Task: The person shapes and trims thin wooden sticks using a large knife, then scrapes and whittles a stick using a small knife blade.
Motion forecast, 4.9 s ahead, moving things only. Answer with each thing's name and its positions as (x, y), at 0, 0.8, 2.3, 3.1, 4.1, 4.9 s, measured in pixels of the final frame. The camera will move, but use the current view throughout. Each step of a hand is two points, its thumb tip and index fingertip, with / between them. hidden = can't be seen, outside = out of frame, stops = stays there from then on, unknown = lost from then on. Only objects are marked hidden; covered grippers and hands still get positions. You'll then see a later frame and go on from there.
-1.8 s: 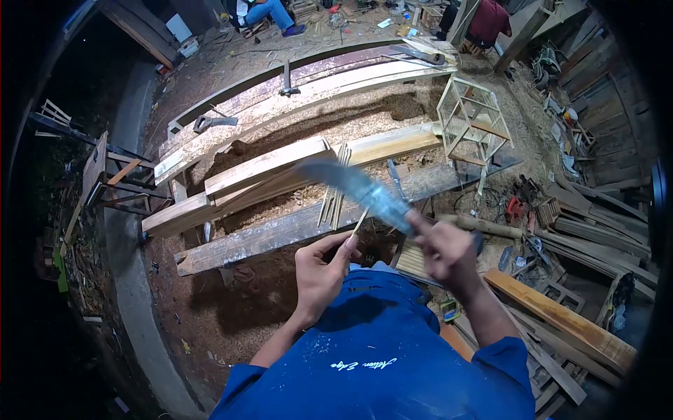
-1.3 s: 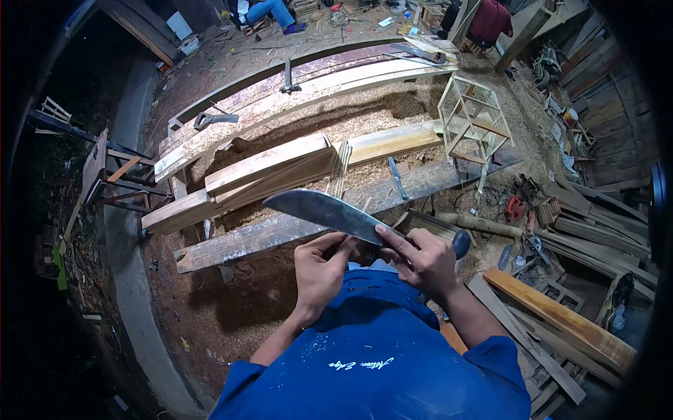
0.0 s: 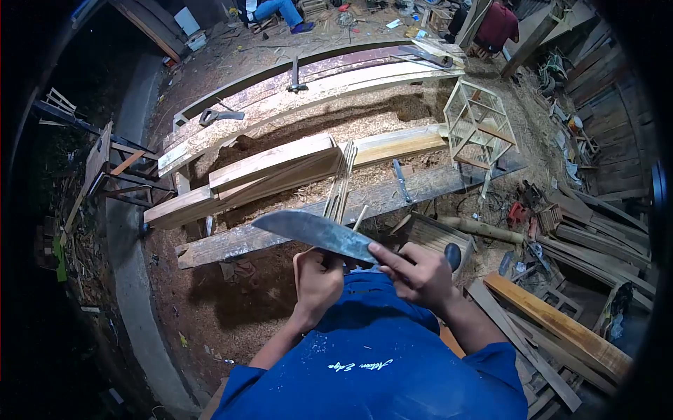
large machete-like knife: (350, 243) (350, 236) (354, 230) (378, 200) (458, 159) (402, 152)
thin wooden stick: (355, 225) (356, 218) (352, 210) (341, 213) (346, 222) (360, 221)
left hand: (344, 246)/(351, 248) (343, 242)/(349, 241) (342, 231)/(344, 226) (340, 219)/(339, 213) (337, 233)/(341, 227) (356, 224)/(359, 221)
right hand: (384, 270)/(371, 245) (382, 265)/(370, 240) (388, 259)/(376, 234) (402, 240)/(401, 214) (462, 198)/(464, 179) (384, 190)/(383, 193)

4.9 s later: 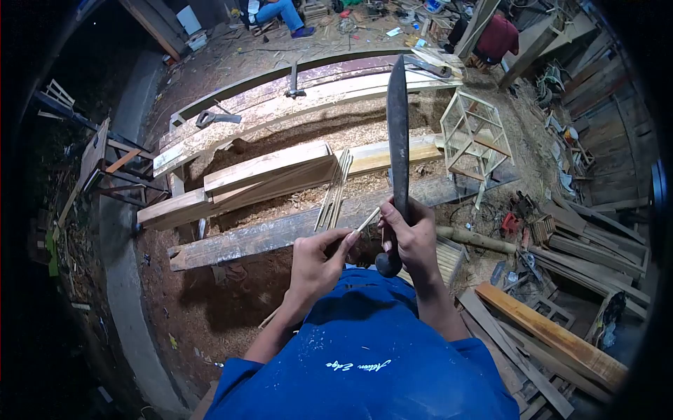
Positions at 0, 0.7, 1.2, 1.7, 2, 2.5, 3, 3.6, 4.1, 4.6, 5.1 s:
large machete-like knife: (400, 166) (450, 181) (455, 180) (348, 224) (338, 244) (426, 163) (380, 208) (371, 214) (385, 195) (476, 169) (441, 179)
thin wooden stick: (355, 233) (341, 219) (363, 215) (382, 187) (383, 193) (375, 208) (381, 193) (378, 187) (374, 193) (366, 179) (346, 169)
left hand: (352, 236)/(354, 233) (269, 235)/(260, 232) (295, 241)/(295, 236) (324, 238)/(328, 239) (337, 249)/(342, 250) (335, 261)/(338, 258) (346, 256)/(348, 246) (342, 256)/(343, 244) (340, 256)/(340, 246) (323, 248)/(320, 234) (303, 221)/(301, 237)
right hand: (380, 203)/(379, 206) (426, 202)/(420, 199) (439, 196)/(424, 195) (368, 258)/(364, 227) (365, 271)/(352, 245) (443, 206)/(441, 174) (402, 237)/(394, 210) (406, 235)/(391, 214) (417, 224)/(400, 202) (477, 178)/(463, 195) (439, 189)/(428, 204)

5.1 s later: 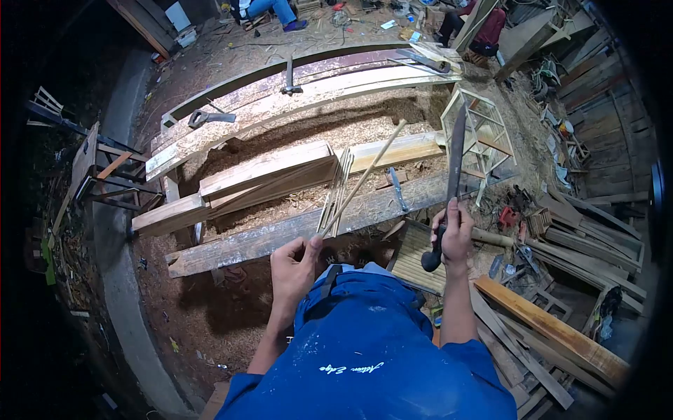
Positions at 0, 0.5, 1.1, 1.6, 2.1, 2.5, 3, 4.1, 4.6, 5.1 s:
large machete-like knife: (453, 187) (405, 182) (381, 166) (375, 168) (375, 177) stops
small knife: (397, 189) (397, 189) (397, 189) (397, 189) (399, 187) (401, 196) (315, 182) (211, 241) (254, 190) (216, 259)
thin wooden stick: (361, 181) (324, 171) (342, 156) (345, 152) (333, 155) (302, 176) (239, 195) (189, 217) (190, 227) (206, 238)
left hand: (318, 238)/(316, 253) (300, 213)/(305, 216) (334, 185)/(337, 193) (338, 180)/(340, 194) (326, 183)/(330, 201) (301, 205)/(302, 202) (237, 230)/(241, 222) (184, 256)/(188, 248) (184, 263)/(189, 255) (196, 268)/(201, 263)
right hand: (454, 200)/(442, 214) (402, 191)/(395, 195) (381, 176)/(386, 169) (377, 186)/(382, 174) (397, 193)/(403, 188) (393, 195)/(401, 191) (297, 190)/(293, 175) (207, 258)/(180, 244) (234, 214)/(227, 194) (205, 274)/(203, 261)

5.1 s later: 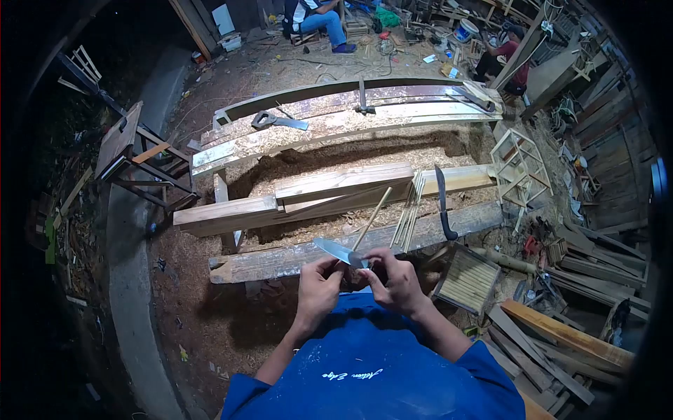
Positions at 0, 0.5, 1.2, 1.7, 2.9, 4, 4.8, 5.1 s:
small knife: (351, 258) (413, 224) (368, 255) (355, 271) (360, 271) (358, 267) (382, 241) (392, 227)
thin wooden stick: (365, 231) (368, 258) (365, 238) (360, 259) (351, 250) (351, 242) (350, 247) (345, 243)
left hand: (344, 265)/(350, 260) (343, 282)/(346, 280) (348, 263)/(351, 255) (341, 279)/(347, 272) (339, 269)/(341, 264) (337, 263)/(340, 259) (341, 265)/(342, 261) (335, 263)/(337, 259)
right hand: (365, 270)/(369, 254) (413, 240)/(417, 234) (364, 269)/(369, 264) (355, 278)/(346, 285) (370, 290)/(358, 263) (368, 279)/(358, 256) (385, 255)/(382, 229) (394, 237)/(397, 212)

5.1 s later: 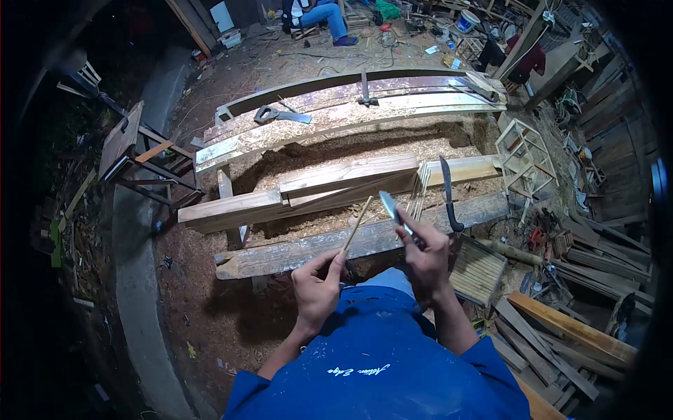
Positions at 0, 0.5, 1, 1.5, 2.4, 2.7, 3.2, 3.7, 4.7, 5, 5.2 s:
small knife: (397, 217) (371, 241) (366, 252) (371, 250) (391, 231) (361, 255) (397, 227) (406, 211) (368, 251) (371, 242) (442, 195)
thin wooden stick: (350, 235) (346, 228) (353, 227) (350, 228) (343, 233) (347, 231) (350, 238) (360, 245) (360, 230) (361, 226) (359, 246)
left hand: (340, 256)/(343, 252) (341, 251)/(341, 242) (343, 251)/(342, 240) (337, 252)/(337, 243) (334, 255)/(334, 248) (337, 256)/(336, 246) (340, 258)/(341, 255) (346, 262)/(349, 258) (347, 253)/(351, 248) (348, 249)/(353, 246) (348, 262)/(354, 261)
right hand: (400, 228)/(402, 203) (380, 259)/(371, 241) (378, 271)/(367, 251) (380, 267)/(372, 246) (397, 248)/(393, 230) (369, 272)/(362, 253) (403, 245)/(399, 227) (410, 229)/(408, 209) (381, 272)/(373, 246) (385, 264)/(375, 239) (442, 217)/(444, 198)

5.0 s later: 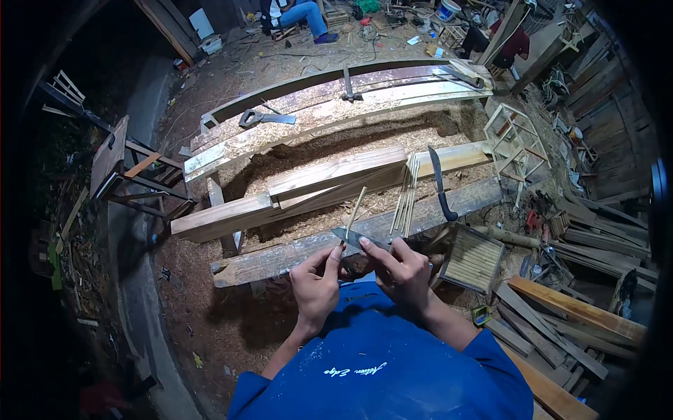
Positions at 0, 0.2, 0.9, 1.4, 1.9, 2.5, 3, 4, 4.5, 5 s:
small knife: (360, 241) (430, 187) (366, 257) (376, 251) (361, 257) (360, 257) (420, 209) (437, 208) (404, 230) (407, 234)
thin wooden stick: (349, 226) (349, 246) (358, 233) (356, 236) (352, 233) (347, 236) (356, 260) (343, 252) (362, 259) (362, 260)
left hand: (337, 250)/(342, 247) (339, 263)/(345, 261) (345, 258)/(348, 253) (347, 261)/(351, 259) (338, 257)/(342, 253) (335, 257)/(340, 260) (343, 273)/(348, 282) (333, 269)/(335, 275) (358, 266)/(354, 265) (361, 262)/(347, 267)
right hand: (376, 263)/(364, 238) (431, 209)/(432, 190) (380, 273)/(368, 253) (387, 268)/(379, 250) (376, 273)/(364, 251) (371, 272)/(363, 254) (427, 225)/(422, 207) (441, 220)/(441, 207) (391, 242)/(392, 242) (393, 243)/(391, 247)

